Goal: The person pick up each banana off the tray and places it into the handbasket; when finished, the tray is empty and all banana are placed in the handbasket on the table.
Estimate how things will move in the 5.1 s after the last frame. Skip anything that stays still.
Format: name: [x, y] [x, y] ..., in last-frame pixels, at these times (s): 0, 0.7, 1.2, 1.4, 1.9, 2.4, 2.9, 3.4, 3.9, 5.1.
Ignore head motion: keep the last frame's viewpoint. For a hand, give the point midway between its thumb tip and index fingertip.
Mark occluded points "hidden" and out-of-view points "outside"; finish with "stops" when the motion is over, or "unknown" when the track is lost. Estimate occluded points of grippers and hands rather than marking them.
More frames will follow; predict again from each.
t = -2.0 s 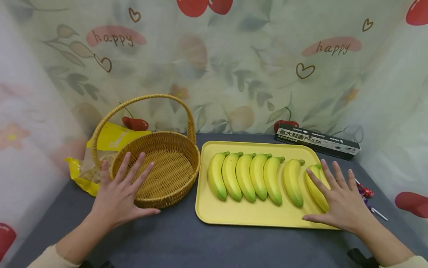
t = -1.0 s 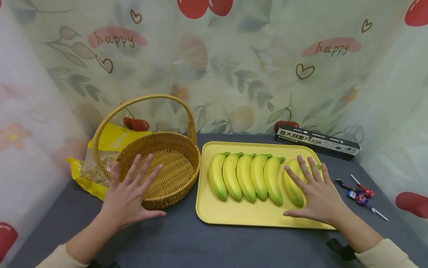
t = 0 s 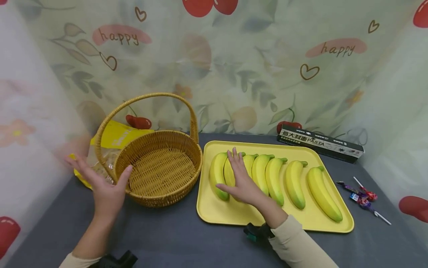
yellow banana: [217, 175] [217, 175] [213, 174] [213, 174] [212, 174] [212, 168] [205, 159] [177, 158] [157, 155] [140, 167]
left hand: [111, 157] [130, 167] [130, 172] stops
right hand: [222, 166] [213, 165] [211, 169] [212, 169] [212, 171] [213, 169] [207, 164] [183, 164] [162, 159] [141, 166]

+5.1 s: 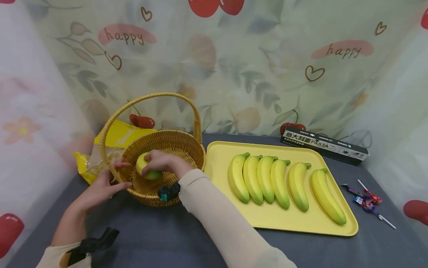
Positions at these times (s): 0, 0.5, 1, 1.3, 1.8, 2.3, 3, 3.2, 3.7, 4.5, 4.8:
yellow banana: [143, 167] [136, 178] stops
right hand: [145, 166] [141, 177] [148, 177] [154, 166] [185, 156] [218, 161] [231, 162] [231, 163] [230, 166] [227, 167] [227, 169]

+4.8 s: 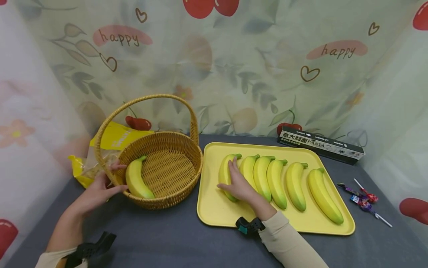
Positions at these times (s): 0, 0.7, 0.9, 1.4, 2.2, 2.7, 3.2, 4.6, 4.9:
yellow banana: [225, 176] [220, 174] [218, 172] [217, 168] [205, 163] [177, 161] [161, 163] [149, 176] [148, 176]
right hand: [224, 170] [221, 173] [221, 174] [220, 171] [211, 169] [184, 166] [166, 169] [162, 177] [163, 176]

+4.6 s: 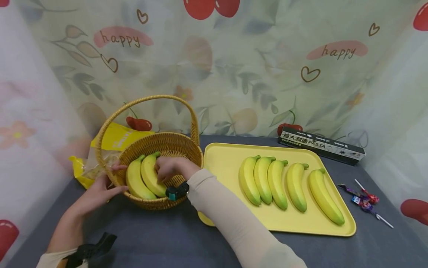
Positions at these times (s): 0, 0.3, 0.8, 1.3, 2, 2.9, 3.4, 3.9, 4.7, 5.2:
yellow banana: [247, 179] [247, 179] [247, 179] [247, 179] [247, 179] [244, 178] [237, 174] [237, 173] [232, 165] [226, 160]
right hand: [162, 177] [163, 176] [158, 171] [185, 161] [223, 163] [239, 169] [235, 164] [236, 168] [235, 170] [231, 166]

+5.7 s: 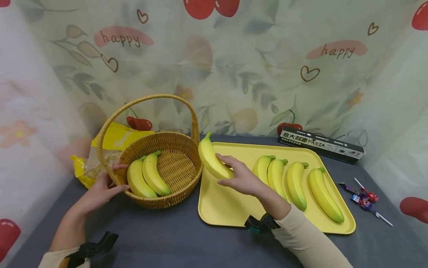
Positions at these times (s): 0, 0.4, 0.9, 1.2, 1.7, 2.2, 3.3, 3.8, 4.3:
yellow banana: [210, 159] [191, 160] [178, 160] [174, 161] [165, 162] [164, 164] [165, 170] stops
right hand: [216, 166] [200, 167] [187, 165] [182, 164] [173, 169] [169, 170] [177, 162] [200, 166] [224, 171]

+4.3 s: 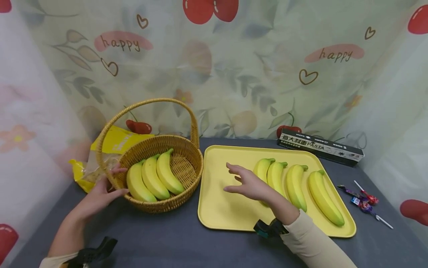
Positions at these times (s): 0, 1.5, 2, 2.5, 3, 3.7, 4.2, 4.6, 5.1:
yellow banana: [260, 170] [255, 176] [252, 178] [251, 177] [250, 174] [249, 169] [218, 165] [178, 167] [142, 167]
right hand: [224, 174] [252, 175] [251, 175] [248, 177] unknown

